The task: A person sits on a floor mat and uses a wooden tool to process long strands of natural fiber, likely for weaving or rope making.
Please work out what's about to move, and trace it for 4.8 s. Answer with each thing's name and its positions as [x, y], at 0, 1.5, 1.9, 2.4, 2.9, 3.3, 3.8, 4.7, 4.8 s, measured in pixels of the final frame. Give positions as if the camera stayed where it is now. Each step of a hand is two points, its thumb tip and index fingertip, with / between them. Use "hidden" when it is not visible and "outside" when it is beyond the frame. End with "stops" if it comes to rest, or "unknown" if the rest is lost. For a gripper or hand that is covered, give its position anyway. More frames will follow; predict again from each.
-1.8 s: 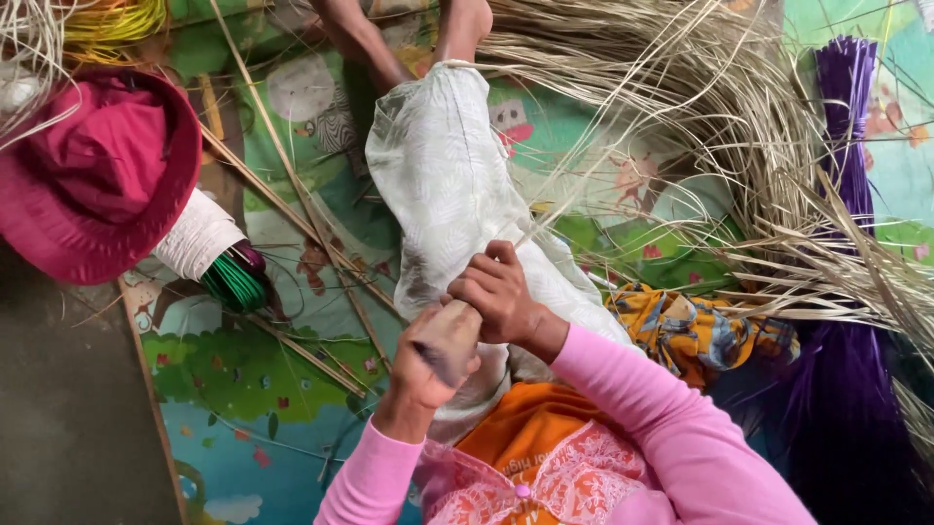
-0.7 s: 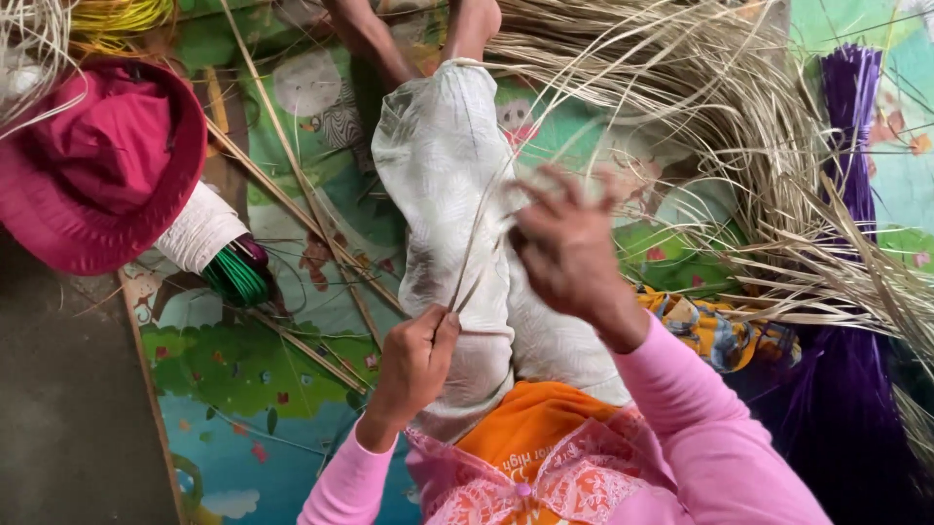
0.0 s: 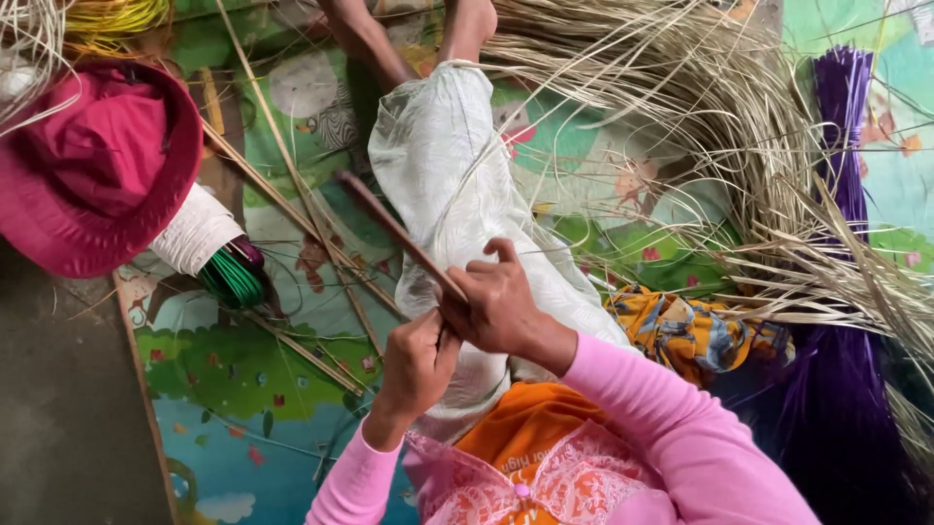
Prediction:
long flat dark wooden tool: [406, 241] [469, 115] [641, 61] [571, 137] [541, 130] [563, 143] [680, 148] [443, 195] [427, 198]
long pale fiber strand: [455, 204] [443, 303] [444, 299] [511, 264] [500, 279] [508, 276] [499, 252] [543, 232] [541, 222]
left hand: [456, 313]/[449, 349] [414, 396]/[399, 424] [317, 420]/[327, 442] [466, 299]/[470, 268] [457, 304]/[459, 314] [459, 305]/[466, 305] [461, 284]/[465, 284] [471, 292]/[471, 297] [476, 287]/[474, 289]
right hand: [443, 286]/[459, 293] [483, 187]/[484, 198] [614, 111]/[610, 130] [542, 202]/[540, 218] [528, 213]/[538, 244] [546, 211]/[549, 239] [621, 186]/[620, 171] [464, 267]/[477, 277] [460, 279]/[472, 280]

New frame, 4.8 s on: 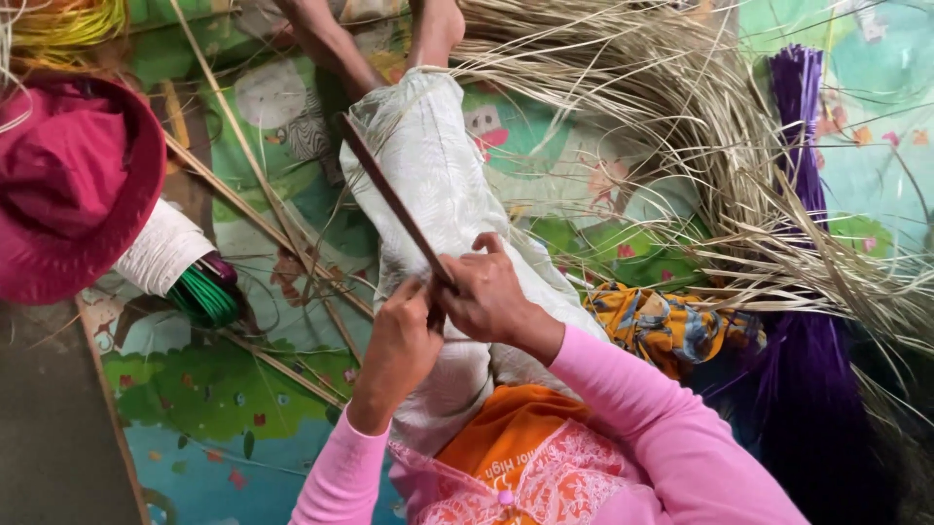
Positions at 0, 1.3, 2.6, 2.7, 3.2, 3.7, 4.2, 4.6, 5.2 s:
long flat dark wooden tool: [397, 209] [391, 230] [397, 258] [421, 214] [606, 62] [346, 233] [389, 181] [561, 71] [353, 216]
long pale fiber strand: [511, 226] [518, 232] [427, 344] [427, 347] [413, 305] [382, 299] [426, 321] [380, 365] [265, 353]
left hand: [451, 294]/[448, 296] [436, 327]/[438, 315] [400, 315]/[406, 325] [405, 321]/[411, 332] [359, 362]/[364, 369] [422, 341]/[424, 328] [424, 353]/[421, 361] [332, 428]/[333, 432] [418, 328]/[424, 322]
right hand: [435, 287]/[446, 287] [421, 301]/[424, 306] [404, 288]/[421, 295] [426, 254]/[434, 266] [552, 134]/[545, 157] [405, 307]/[413, 308] [424, 244]/[431, 249] [544, 141]/[545, 159] [408, 281]/[418, 282]

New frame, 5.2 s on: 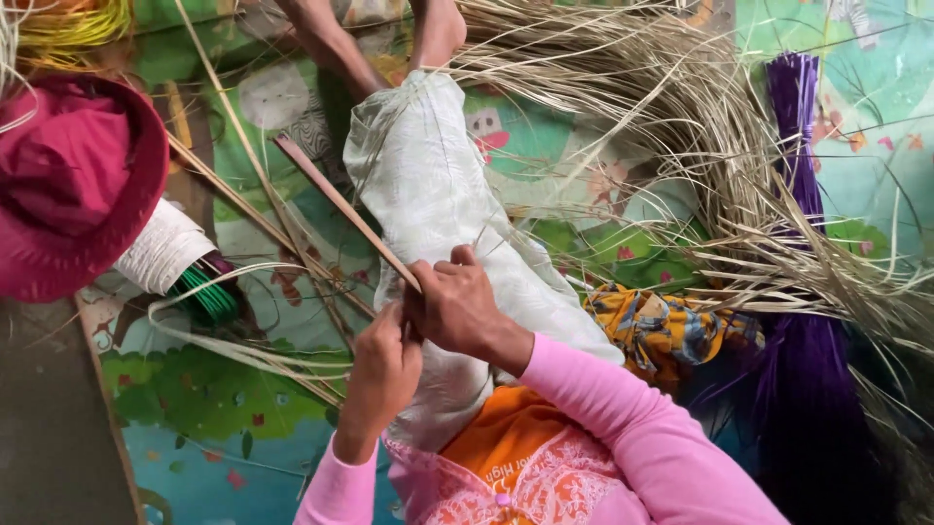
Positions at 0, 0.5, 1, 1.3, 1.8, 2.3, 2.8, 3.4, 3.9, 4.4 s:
long flat dark wooden tool: [352, 217] [397, 185] [644, 69] [631, 74] [490, 213] [604, 175] [549, 209] [564, 205] [584, 200] [584, 201]
long pale fiber strand: [263, 354] [275, 351] [255, 410] [254, 368] [275, 382] [281, 394] [296, 422] [297, 427] [299, 418] [300, 418]
left hand: [416, 329]/[422, 324] [434, 320]/[439, 329] [372, 400]/[378, 397] [394, 340]/[404, 344] [435, 323]/[449, 337] [431, 361]/[438, 369] [422, 348]/[430, 363] [445, 352]/[444, 369] [436, 376]/[434, 392] [435, 380]/[432, 395]
right hand: [406, 283]/[416, 284] [434, 258]/[442, 257] [616, 125]/[612, 144] [597, 151]/[592, 148] [446, 280]/[449, 294] [524, 216]/[529, 218] [517, 257]/[490, 220] [496, 248]/[501, 250] [525, 225]/[524, 229] [529, 222]/[529, 228]

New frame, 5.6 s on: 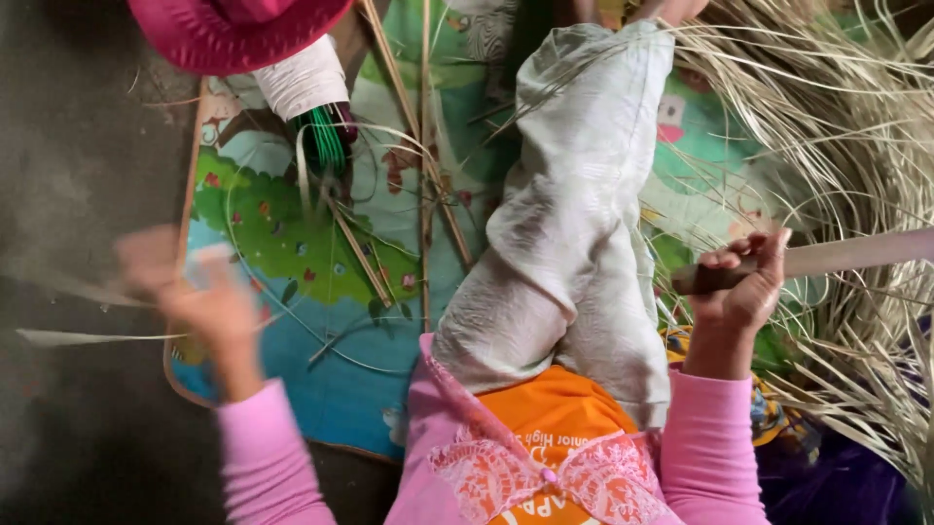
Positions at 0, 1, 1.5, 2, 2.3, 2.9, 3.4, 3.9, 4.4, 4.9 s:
long flat dark wooden tool: [825, 258] [678, 174] [679, 212] [666, 206] [665, 197] [655, 196] [798, 222] [655, 189] [605, 158] [779, 119]
long pale fiber strand: [401, 141] [524, 179] [577, 269] [597, 176] [617, 183] [637, 183] [619, 202] [685, 177] [576, 273] [605, 272]
left hand: [193, 261]/[137, 292] [529, 193]/[524, 208] [543, 216]/[552, 212] [576, 244]/[589, 232] [579, 254]/[581, 250] [566, 263]/[566, 268] [558, 258]/[558, 268] [569, 268]/[572, 276] [564, 283]/[557, 296] [529, 335]/[521, 346]
right hand: [793, 235]/[764, 240] [559, 230]/[561, 247] [582, 251]/[608, 248] [568, 255]/[585, 250] [581, 244]/[578, 243] [578, 236]/[570, 257] [730, 242]/[679, 257] [601, 251]/[597, 269] [597, 213]/[602, 236] [719, 166]/[709, 188]

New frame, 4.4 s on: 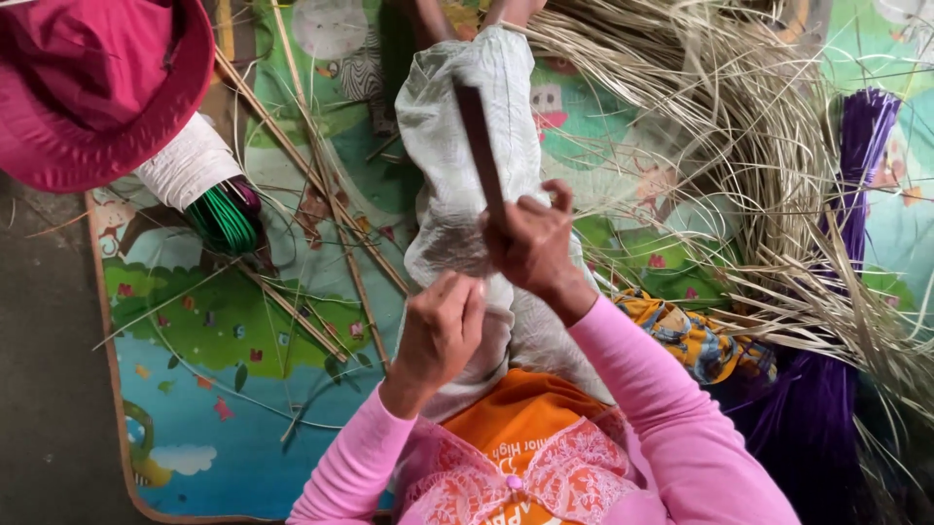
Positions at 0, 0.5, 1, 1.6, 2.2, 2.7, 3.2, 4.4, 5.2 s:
long flat dark wooden tool: [482, 160] [625, 83] [413, 224] [585, 98] [481, 265] [649, 89] [392, 238] [366, 249] [562, 122]
long pale fiber strand: [489, 274] [516, 265] [539, 228] [513, 284] [479, 313] [505, 291] [530, 213] [524, 235] [477, 313]
left hand: [478, 287]/[477, 302] [457, 348]/[453, 361] [455, 321]/[460, 308] [448, 339]/[453, 359] [467, 317]/[461, 334] [434, 371]/[438, 389] [463, 332]/[461, 326] [430, 350]/[432, 349] [400, 437]/[402, 436]
right hand: [491, 213]/[505, 232] [591, 138]/[590, 159] [455, 296]/[461, 290] [566, 176]/[567, 185] [470, 272]/[479, 269] [596, 143]/[597, 168] [452, 305]/[460, 302] [425, 305]/[436, 297] [555, 164]/[555, 174]

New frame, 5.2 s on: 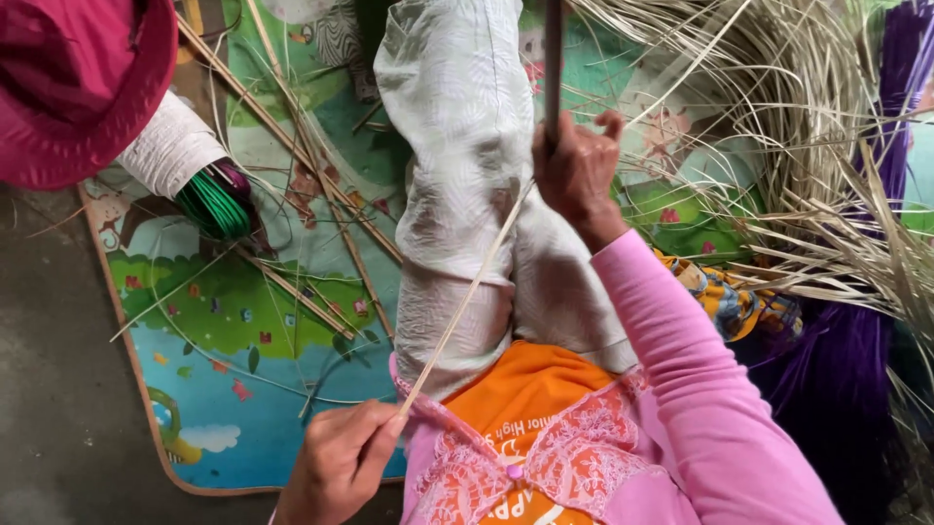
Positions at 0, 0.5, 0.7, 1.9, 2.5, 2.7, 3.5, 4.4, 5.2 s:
long flat dark wooden tool: [553, 73] [695, 83] [675, 109] [324, 258] [435, 126] [497, 96] [616, 64] [500, 100] [716, 53]
long pale fiber strand: [470, 295] [418, 278] [426, 269] [439, 230] [460, 302] [469, 293] [418, 267] [504, 259] [490, 254]
left hand: [396, 428]/[397, 427] [394, 326]/[400, 320] [408, 312]/[411, 312] [427, 325]/[433, 323] [450, 345]/[439, 365] [436, 381]/[430, 393] [232, 418]/[213, 407] [498, 257]/[497, 271] [461, 307]/[460, 329]
right hand: [549, 122]/[550, 133] [614, 106]/[617, 117] [599, 164]/[586, 172] [414, 322]/[424, 313] [467, 209]/[479, 230] [502, 169]/[509, 180] [590, 120]/[590, 140] [500, 196]/[513, 212] [660, 98]/[644, 130]

